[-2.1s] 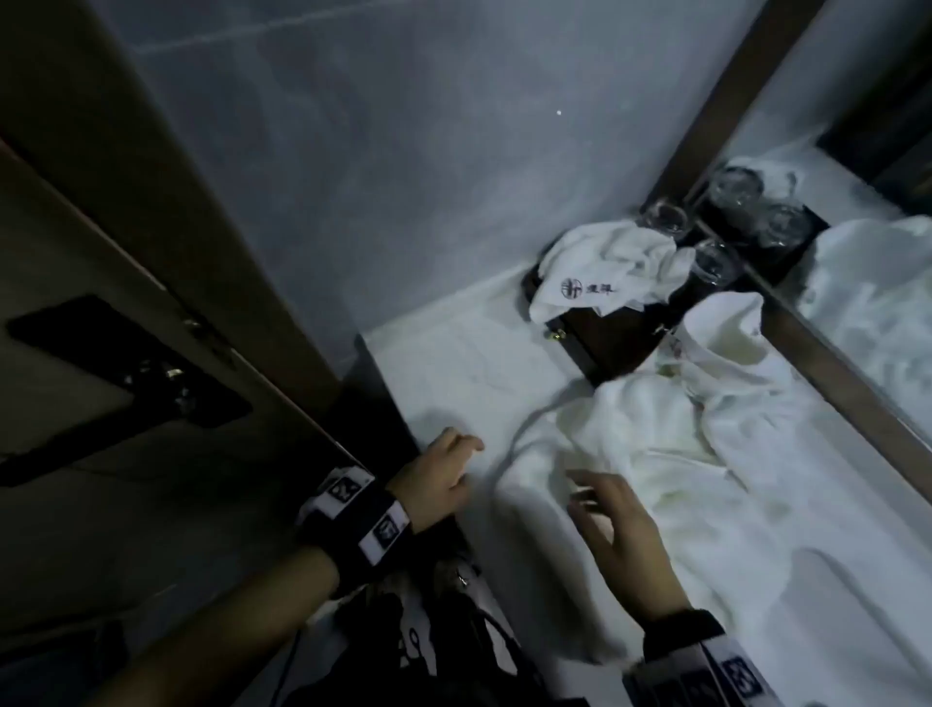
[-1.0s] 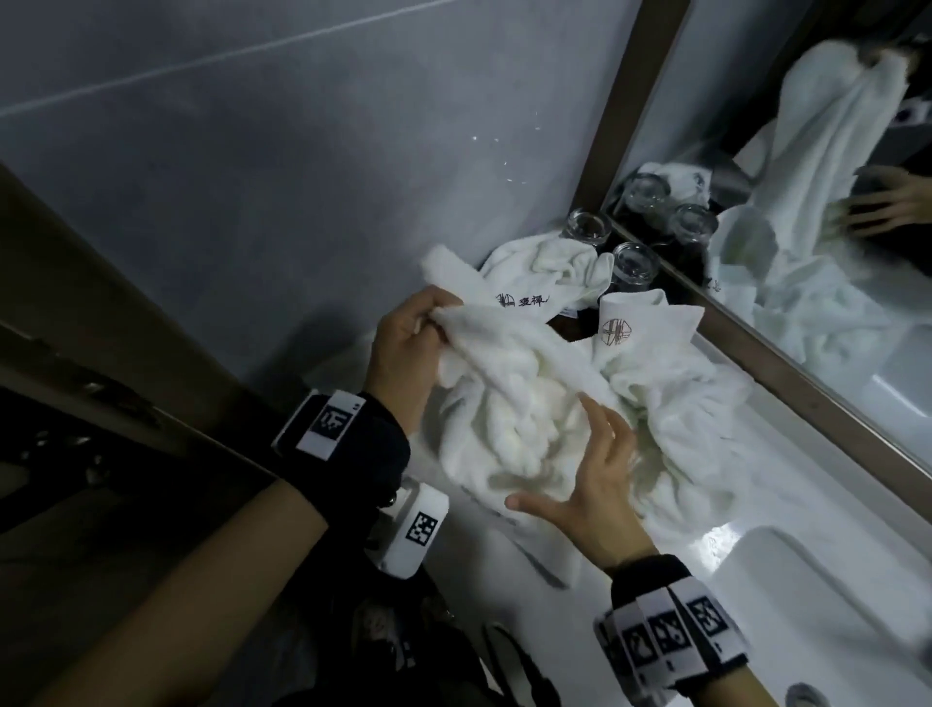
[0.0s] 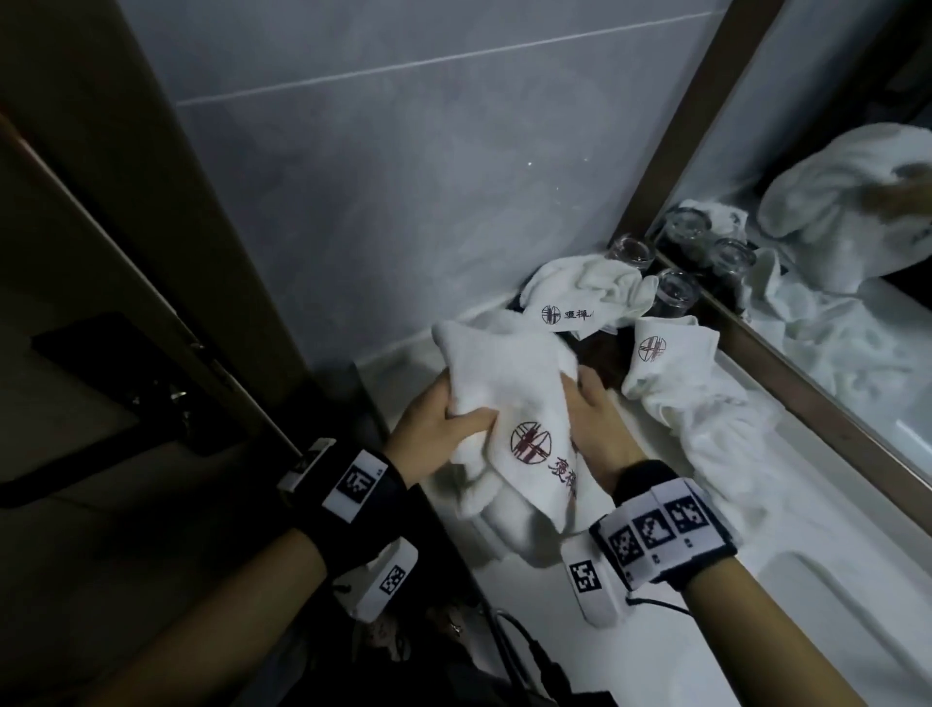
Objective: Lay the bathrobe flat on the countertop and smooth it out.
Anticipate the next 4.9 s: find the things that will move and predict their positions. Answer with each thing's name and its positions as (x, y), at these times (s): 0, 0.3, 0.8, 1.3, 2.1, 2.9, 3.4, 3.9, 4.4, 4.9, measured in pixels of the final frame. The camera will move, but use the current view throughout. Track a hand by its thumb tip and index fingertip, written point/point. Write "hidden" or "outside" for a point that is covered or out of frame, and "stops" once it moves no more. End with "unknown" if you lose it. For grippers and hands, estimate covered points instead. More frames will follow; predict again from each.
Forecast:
white towel-like bathrobe with red logo: (513, 430) (512, 441) (567, 456) (554, 458) (546, 473) (543, 467) (517, 461) (532, 426) (526, 429) (548, 432)
left hand: (497, 409)/(483, 374) (551, 443)/(556, 385) (471, 404)/(493, 376) (536, 517)/(540, 460) (486, 387)/(506, 381) (500, 490)/(455, 450) (491, 378)/(521, 391) (494, 356)/(483, 352) (503, 451)/(508, 410) (554, 562)/(568, 521)
right hand: (550, 366)/(542, 364) (514, 440)/(558, 364) (659, 441)/(661, 417) (526, 445)/(552, 435) (554, 492)/(562, 480) (510, 503)/(504, 450) (490, 403)/(533, 320) (527, 293)/(535, 295) (543, 498)/(551, 473) (571, 544)/(562, 506)

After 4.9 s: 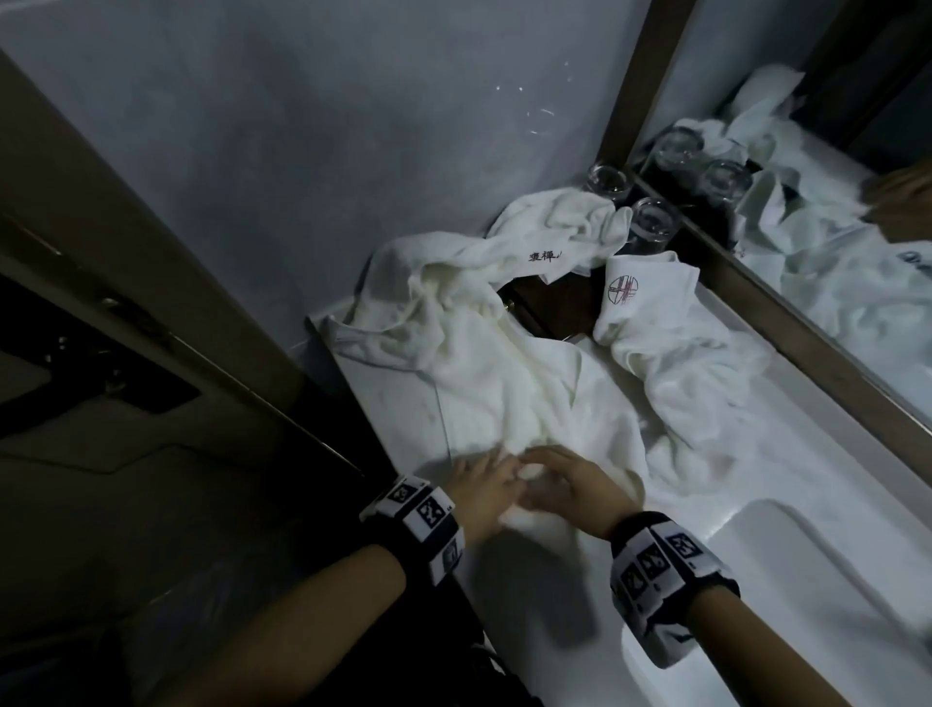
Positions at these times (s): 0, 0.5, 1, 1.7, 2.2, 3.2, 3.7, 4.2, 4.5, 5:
white towel-like bathrobe with red logo: (502, 382) (469, 388) (457, 465) (459, 408) (463, 396) (462, 418) (462, 437) (454, 391) (440, 404) (472, 446)
left hand: (506, 512)/(526, 472) (447, 474)/(452, 478) (410, 519)/(410, 519) (382, 393)/(374, 403) (415, 480)/(385, 386) (398, 436)/(388, 421) (332, 428)/(347, 419) (310, 366)/(320, 360) (324, 406)/(295, 386) (470, 413)/(474, 351)
right hand: (522, 495)/(517, 457) (597, 482)/(579, 459) (536, 590)/(545, 575) (519, 413)/(537, 385) (547, 432)/(595, 402) (597, 474)/(619, 472) (593, 429)/(604, 422) (561, 311)/(558, 293) (526, 397)/(538, 335) (542, 467)/(518, 463)

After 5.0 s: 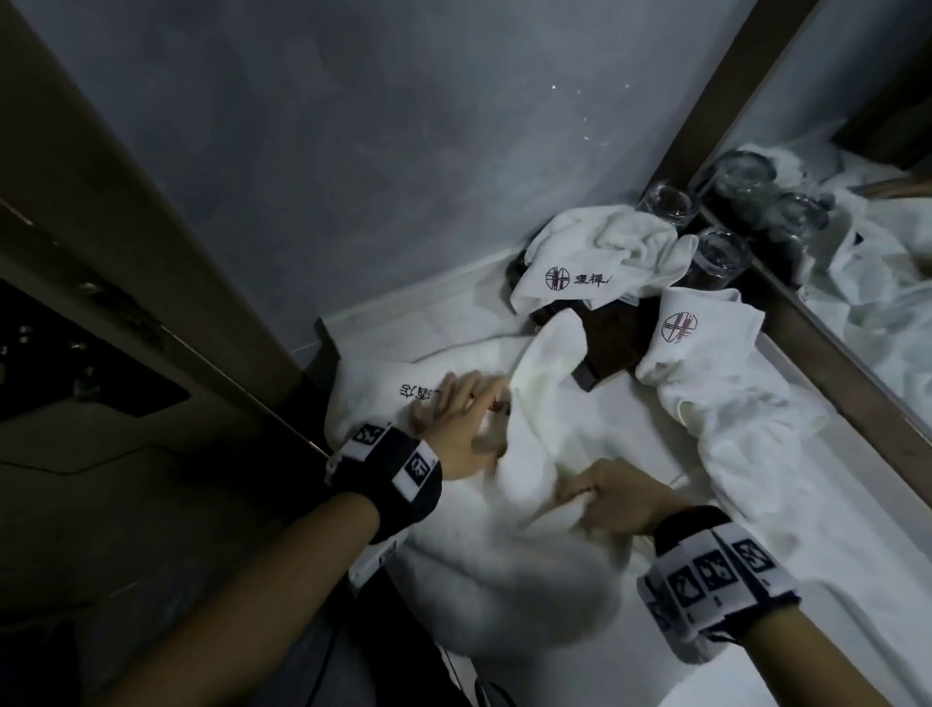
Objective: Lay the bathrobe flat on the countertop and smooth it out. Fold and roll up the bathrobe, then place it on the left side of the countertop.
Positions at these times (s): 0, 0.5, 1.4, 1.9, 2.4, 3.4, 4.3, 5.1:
white towel-like bathrobe with red logo: (495, 488) (501, 507) (496, 476) (488, 490) (506, 489) (487, 509) (502, 498) (516, 485)
left hand: (494, 448)/(505, 377) (461, 494)/(523, 429) (461, 463)/(431, 383) (458, 550)/(438, 456) (525, 649)/(527, 534) (412, 473)/(385, 418) (423, 406)/(436, 373) (496, 453)/(467, 405)
right hand: (574, 522)/(545, 512) (542, 434)/(535, 373) (538, 408)/(556, 375) (573, 489)/(590, 502) (594, 582)/(599, 572) (481, 456)/(499, 408) (505, 492)/(502, 484) (539, 370)/(580, 383)

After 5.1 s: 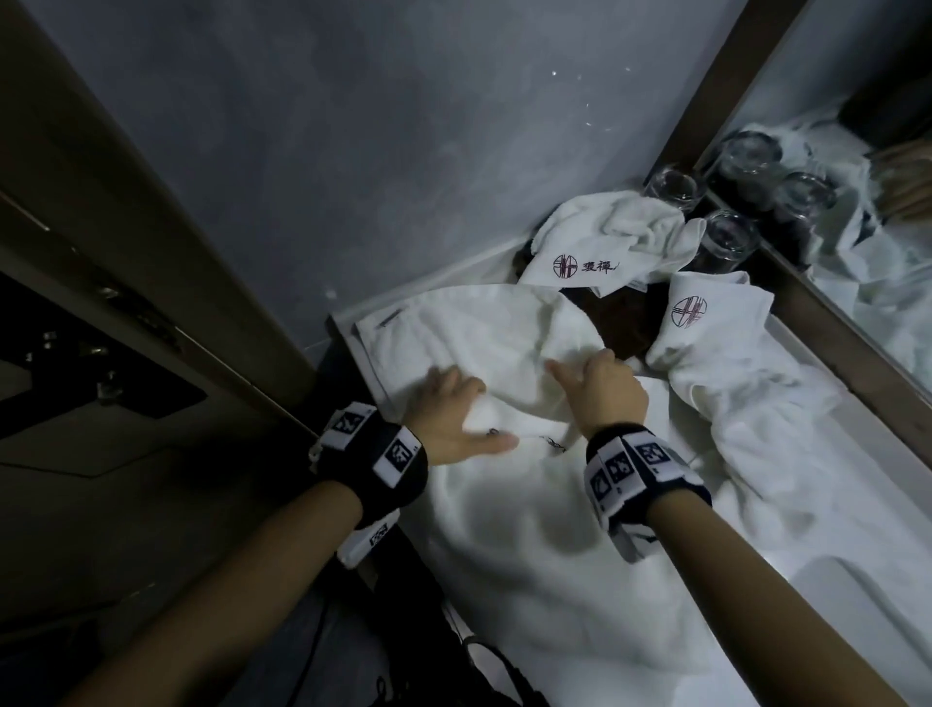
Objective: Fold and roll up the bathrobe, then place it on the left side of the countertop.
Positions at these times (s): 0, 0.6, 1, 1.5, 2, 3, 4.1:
white towel-like bathrobe with red logo: (532, 474) (528, 452) (522, 468) (513, 434) (524, 449) (503, 494) (549, 500)
left hand: (511, 443)/(480, 396) (442, 419)/(422, 373) (441, 394)/(411, 379) (409, 304)/(399, 292) (507, 349)/(512, 278) (514, 413)/(521, 435) (513, 390)/(502, 375)
right hand: (550, 359)/(591, 371) (695, 302)/(692, 280) (581, 407)/(596, 362) (630, 307)/(648, 302) (590, 349)/(599, 319) (532, 433)/(548, 426) (707, 349)/(680, 339)

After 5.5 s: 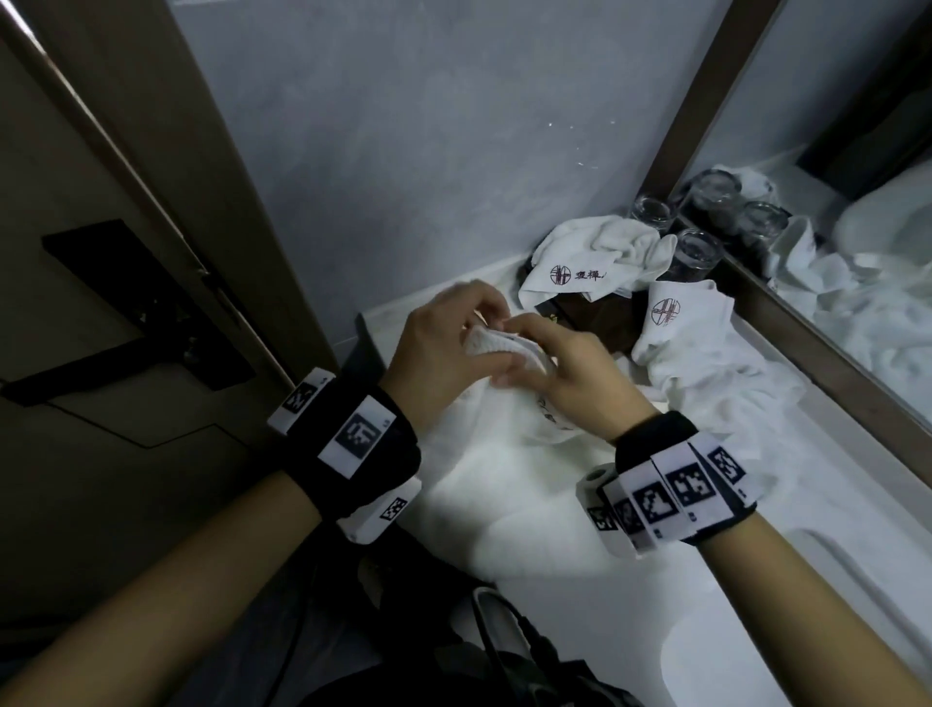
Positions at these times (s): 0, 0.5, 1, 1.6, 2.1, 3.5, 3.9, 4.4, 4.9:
white towel-like bathrobe with red logo: (517, 459) (511, 456) (515, 467) (513, 474) (549, 443) (523, 442) (506, 382) (524, 291) (537, 479)
left hand: (527, 355)/(506, 321) (487, 335)/(494, 361) (494, 331)/(493, 359) (507, 356)/(516, 342) (460, 431)/(446, 415) (357, 380)/(373, 395) (337, 274)/(351, 278) (312, 270)/(328, 286) (535, 571)/(542, 561)
right hand: (487, 385)/(491, 348) (523, 332)/(517, 319) (520, 342)/(535, 338) (488, 368)/(513, 318) (602, 259)/(609, 267) (636, 337)/(639, 330) (607, 274)/(600, 266) (723, 228)/(710, 232) (693, 484)/(725, 514)

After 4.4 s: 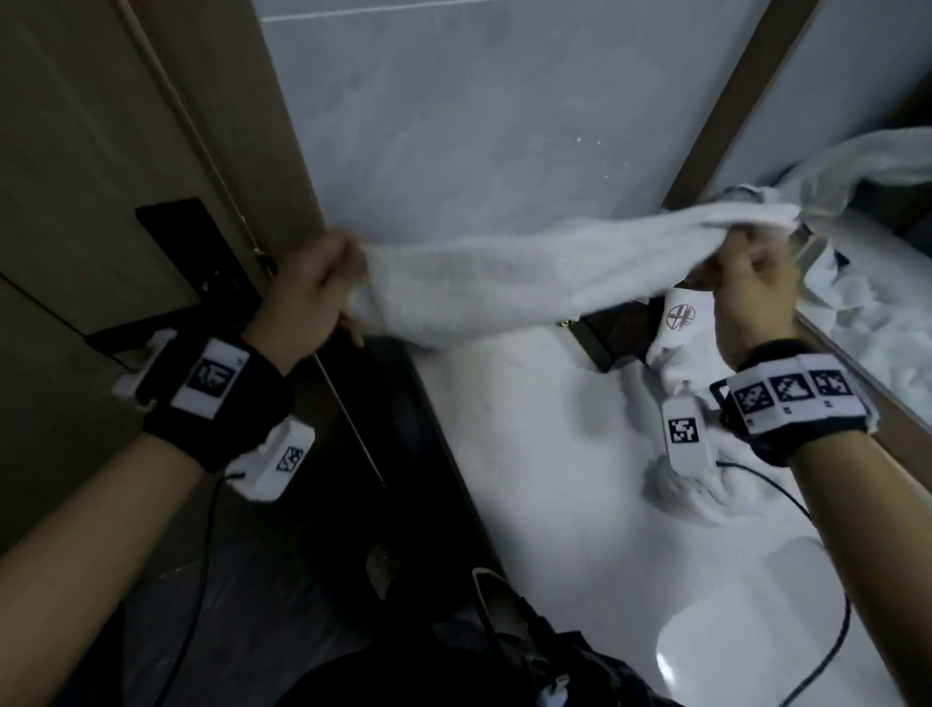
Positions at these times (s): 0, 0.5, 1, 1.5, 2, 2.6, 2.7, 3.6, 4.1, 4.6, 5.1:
white towel-like bathrobe with red logo: (542, 277) (545, 463) (538, 464) (553, 466) (543, 481) (579, 459) (580, 461) (582, 466) (595, 437) (575, 436) (551, 435)
left hand: (356, 248)/(369, 261) (538, 544)/(546, 538) (578, 583)/(580, 583) (535, 468)/(542, 404) (523, 496)/(541, 418) (582, 340)/(555, 315) (610, 326)/(583, 311) (575, 366)/(546, 369) (467, 402)/(443, 400) (425, 329)/(413, 324) (535, 496)/(524, 449)
right hand: (731, 230)/(718, 232) (698, 480)/(728, 511) (619, 460)/(622, 446) (579, 355)/(591, 345) (560, 355)/(566, 348) (595, 322)/(605, 319) (592, 328)/(605, 325) (619, 309)/(634, 307) (723, 268)/(740, 269) (662, 307)/(634, 298) (576, 464)/(566, 437)

